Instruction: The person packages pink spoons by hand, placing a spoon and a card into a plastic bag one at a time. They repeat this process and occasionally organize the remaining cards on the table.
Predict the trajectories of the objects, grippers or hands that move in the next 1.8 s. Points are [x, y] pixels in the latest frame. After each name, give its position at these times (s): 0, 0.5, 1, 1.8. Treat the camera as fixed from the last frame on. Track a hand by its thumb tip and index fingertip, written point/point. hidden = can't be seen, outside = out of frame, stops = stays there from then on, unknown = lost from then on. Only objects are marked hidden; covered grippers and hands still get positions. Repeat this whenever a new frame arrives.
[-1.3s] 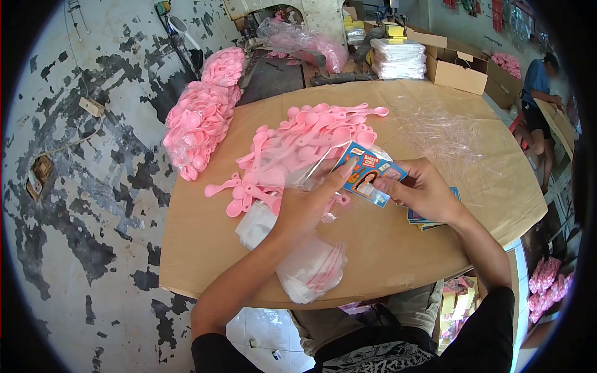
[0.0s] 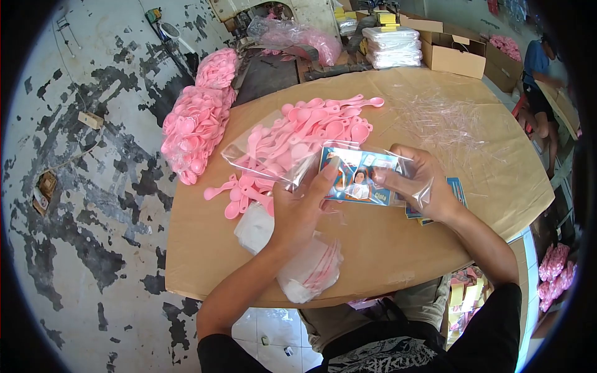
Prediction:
blue printed card: [359, 176] [337, 191] [262, 162] [266, 158]
clear plastic bag: [322, 170] [333, 186] [289, 156] [280, 152]
left hand: [331, 163]/[335, 159] [366, 203]/[352, 157] [301, 167]/[276, 134] [304, 162]/[286, 134]
right hand: [377, 168]/[370, 167] [366, 188]/[384, 192] [378, 152]/[378, 153] [366, 113]/[370, 103]

